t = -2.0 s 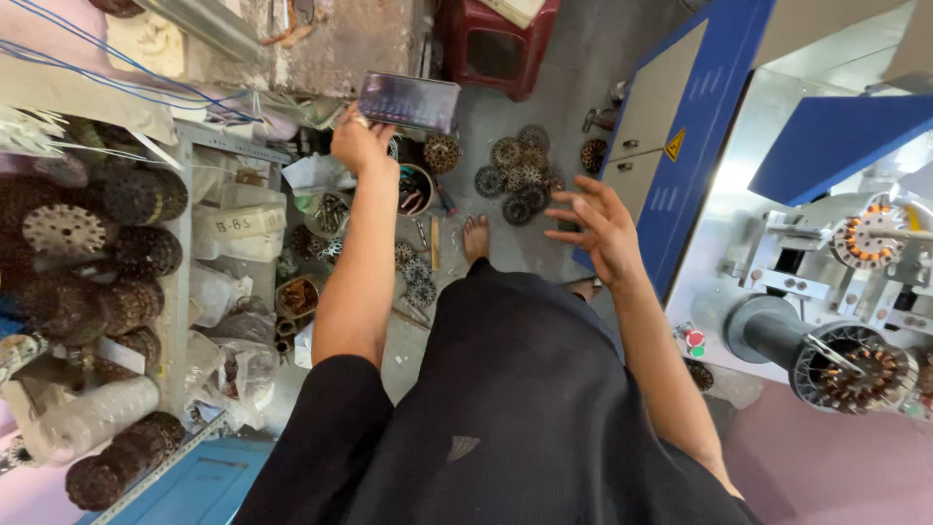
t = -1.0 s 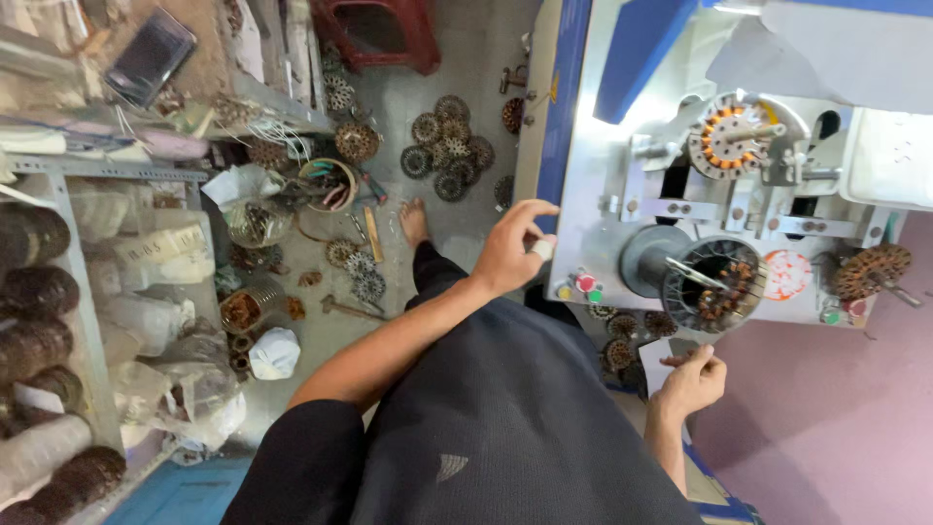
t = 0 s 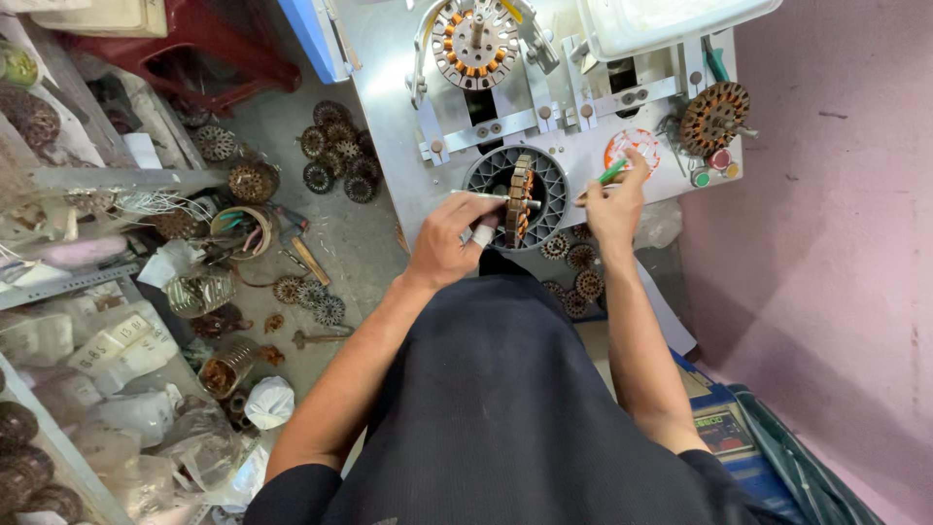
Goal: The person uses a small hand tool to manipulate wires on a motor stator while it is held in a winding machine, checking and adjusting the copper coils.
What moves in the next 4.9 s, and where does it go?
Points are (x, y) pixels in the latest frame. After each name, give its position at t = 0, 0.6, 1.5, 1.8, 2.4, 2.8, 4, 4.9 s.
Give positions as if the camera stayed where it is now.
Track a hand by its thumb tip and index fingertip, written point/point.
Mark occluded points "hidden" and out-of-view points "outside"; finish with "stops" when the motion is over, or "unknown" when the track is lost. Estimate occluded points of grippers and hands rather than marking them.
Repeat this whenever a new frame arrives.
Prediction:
copper-wound stator with shaft: (519, 200) (515, 177) (523, 187) (516, 187) (511, 188) (509, 187) (489, 196) (470, 188)
green-handled screwdriver: (609, 174) (560, 221) (553, 211) (549, 224) (553, 216) (535, 186) hidden (616, 160)
left hand: (489, 219)/(497, 203) (485, 188)/(510, 149) (508, 193)/(537, 168) (509, 199)/(530, 170) (501, 200)/(522, 170) (491, 198)/(521, 168) (477, 192)/(501, 167) (473, 208)/(486, 160)
right hand: (594, 186)/(624, 154) (542, 214)/(587, 215) (539, 205)/(572, 216) (535, 211)/(568, 235) (531, 202)/(566, 225) (533, 196)/(547, 187) (507, 190)/(516, 182) (601, 159)/(611, 153)

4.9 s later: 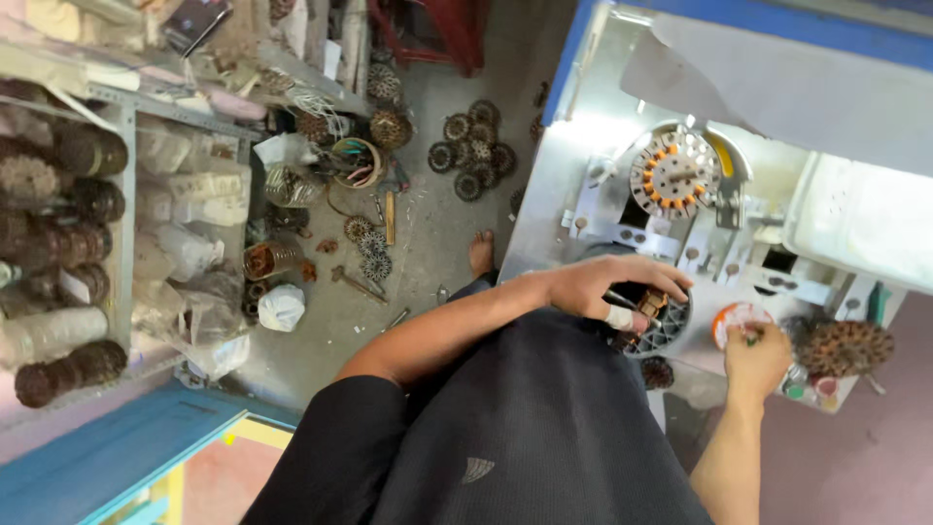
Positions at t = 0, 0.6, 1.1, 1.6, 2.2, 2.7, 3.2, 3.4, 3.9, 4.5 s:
copper-wound stator with shaft: (646, 311) (651, 309) (650, 314) (670, 302) (664, 294) (664, 294) (634, 325) (625, 332) (639, 316) (639, 309)
green-handled screwdriver: (749, 335) (750, 336) (747, 327) (779, 343) (718, 397) (654, 385) (661, 380) (667, 375) (675, 367) (666, 363)
small white insulation piece: hidden hidden hidden hidden (687, 345) (636, 338) (644, 336) (644, 331) (652, 325) (647, 324)
left hand: (639, 330)/(680, 300) (655, 320)/(686, 296) (662, 313)/(689, 291) (705, 317)/(717, 293) (674, 341)/(690, 331) (621, 336)/(631, 322) (621, 332)/(664, 308) (609, 368)/(678, 301) (619, 354)/(681, 297) (614, 312)/(669, 291)
right hand: (734, 325)/(748, 326) (734, 323)/(742, 323) (736, 321)/(744, 318) (765, 323)/(781, 325) (689, 349)/(705, 345) (639, 347)/(648, 344) (645, 344)/(656, 342) (644, 341)/(657, 337) (649, 330)/(666, 331) (644, 329)/(661, 326)

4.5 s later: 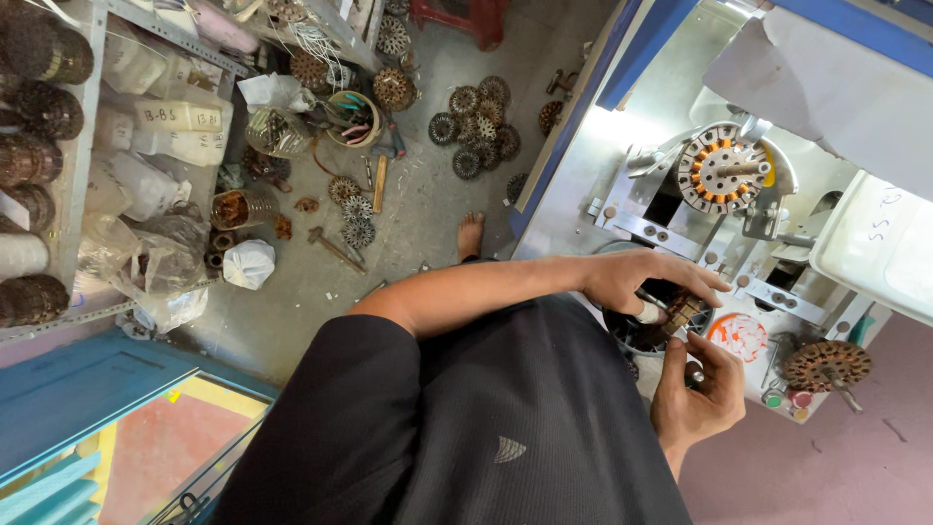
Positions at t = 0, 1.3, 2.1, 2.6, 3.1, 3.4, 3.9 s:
copper-wound stator with shaft: (676, 318) (678, 299) (665, 310) (664, 311) (666, 312) (673, 300) (679, 277)
green-handled screwdriver: (695, 375) (691, 346) (725, 330) (724, 333) (719, 339) (716, 337) (712, 330)
small white insulation piece: (681, 334) (687, 309) hidden hidden hidden hidden hidden
left hand: (648, 317)/(715, 305) (659, 294)/(702, 292) (652, 308)/(701, 294) (648, 304)/(703, 301) (650, 306)/(695, 295) (656, 303)/(675, 277) (654, 304)/(654, 284)
right hand: (677, 339)/(696, 338) (684, 317)/(696, 311) (675, 323)/(688, 313) (674, 322)/(689, 317) (671, 323)/(689, 326) (670, 317)/(685, 317) (671, 301)/(683, 296)

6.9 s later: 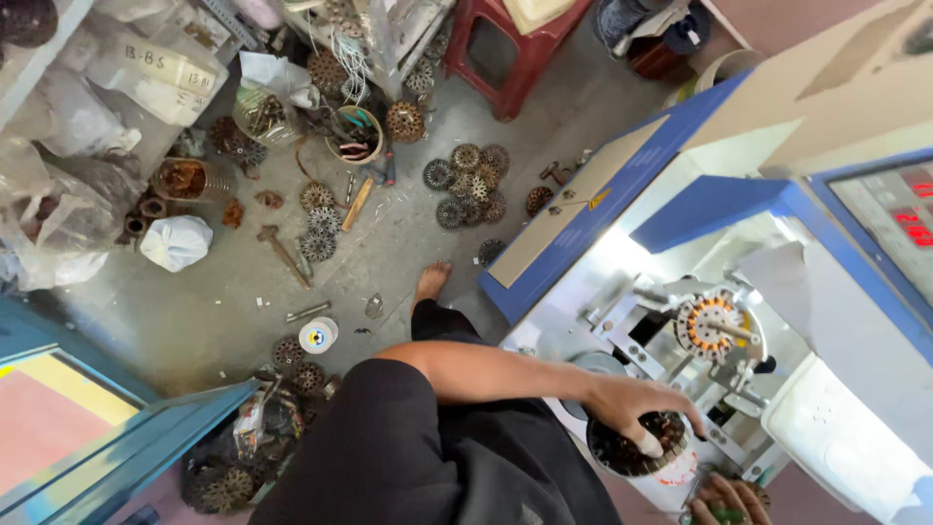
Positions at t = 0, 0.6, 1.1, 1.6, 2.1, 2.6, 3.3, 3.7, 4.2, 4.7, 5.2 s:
copper-wound stator with shaft: (652, 435) (718, 481) (729, 473) (722, 473) (726, 472) (730, 468) (723, 471) (720, 469) (728, 469) (731, 460) (745, 472)
green-handled screwdriver: (726, 515) outside outside outside outside (761, 508) (774, 487) (786, 495) outside (770, 471) (772, 518)
left hand: (651, 460)/(707, 430) (680, 510)/(766, 475) (700, 456)/(757, 464) (697, 458)/(742, 464) (701, 462)/(745, 464) (700, 451)/(755, 462) (699, 453)/(743, 463) (696, 448)/(740, 459) (702, 446)/(751, 457) (713, 451)/(748, 451) (698, 507)/(780, 453)
right hand: (737, 498)/(761, 501) outside (727, 509)/outside (739, 501)/outside (752, 500)/outside (744, 495)/(787, 507) (746, 481)/(799, 479) (749, 480)/(809, 489) (762, 495)/(787, 498) (721, 467)/(738, 470) (773, 503)/(777, 495)

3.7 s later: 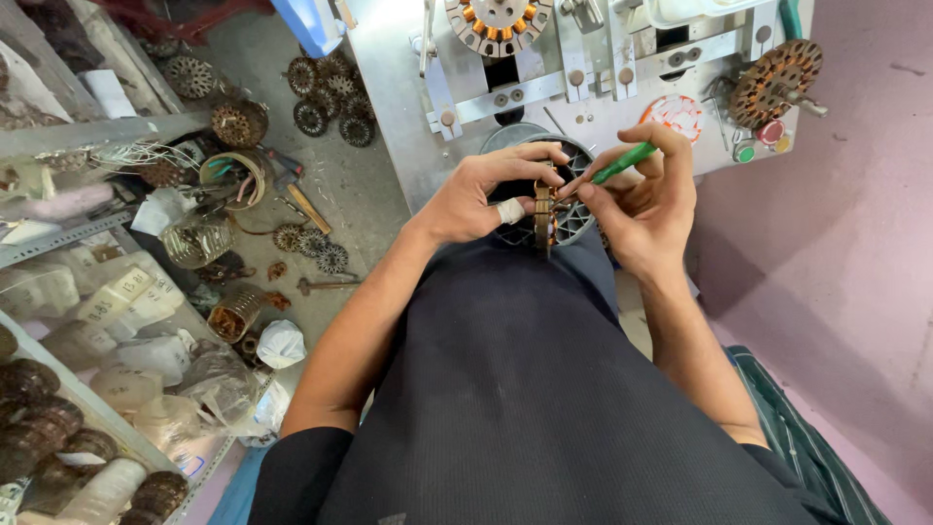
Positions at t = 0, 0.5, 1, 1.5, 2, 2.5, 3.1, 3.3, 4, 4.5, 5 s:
copper-wound stator with shaft: (545, 213) (543, 211) (544, 196) (559, 195) (553, 199) (540, 200) (545, 186) (548, 180) (548, 180) (536, 200) (534, 201)
green-handled screwdriver: (618, 165) (654, 176) (598, 152) (731, 124) (707, 113) (705, 124) (648, 216) (621, 206) (610, 249) (597, 244) (577, 240)
small white insulation piece: hidden hidden hidden hidden hidden hidden (596, 190) (585, 194) (559, 225) (555, 214) (546, 206)
left hand: (526, 210)/(555, 182) (517, 210)/(557, 172) (528, 204)/(556, 166) (566, 258)/(574, 137) (566, 256)/(568, 141) (573, 205)/(564, 152) (587, 193)/(584, 178) (558, 208)/(578, 186) (541, 229)/(545, 217) (516, 216)/(537, 164) (525, 213)/(547, 178)
right hand: (582, 188)/(627, 135) (589, 198)/(595, 184) (555, 203)/(567, 189) (721, 109)/(718, 97) (697, 106)/(702, 101) (693, 112)/(700, 105) (611, 190)/(615, 182) (595, 195)/(600, 190) (562, 232)/(573, 216) (560, 219)/(571, 211) (550, 212)/(558, 206)

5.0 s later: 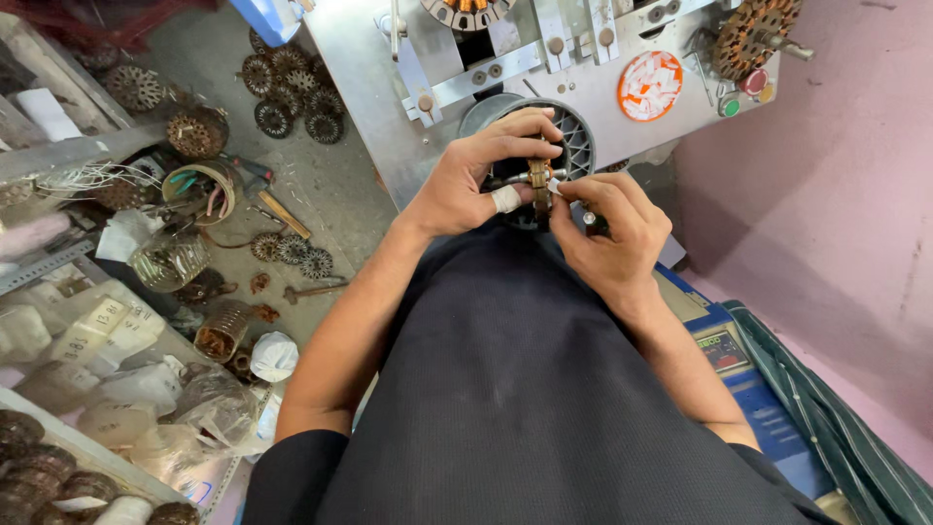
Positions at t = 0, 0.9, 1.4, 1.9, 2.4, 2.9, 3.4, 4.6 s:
green-handled screwdriver: (590, 219) (599, 162) (599, 150) (594, 152) (589, 158) (632, 184) (582, 231) (599, 145)
left hand: (531, 196)/(553, 156) (519, 194)/(541, 158) (519, 200)/(549, 152) (525, 195)/(551, 151) (525, 218)/(543, 134) (549, 238)/(551, 126) (525, 191)/(560, 143) (519, 179)/(548, 149)
right hand: (558, 192)/(568, 185) (555, 194)/(560, 180) (555, 188)/(563, 176) (554, 189)/(562, 172) (563, 181)/(570, 146) (590, 187)/(663, 168) (564, 206)/(605, 239) (573, 162)/(603, 141)

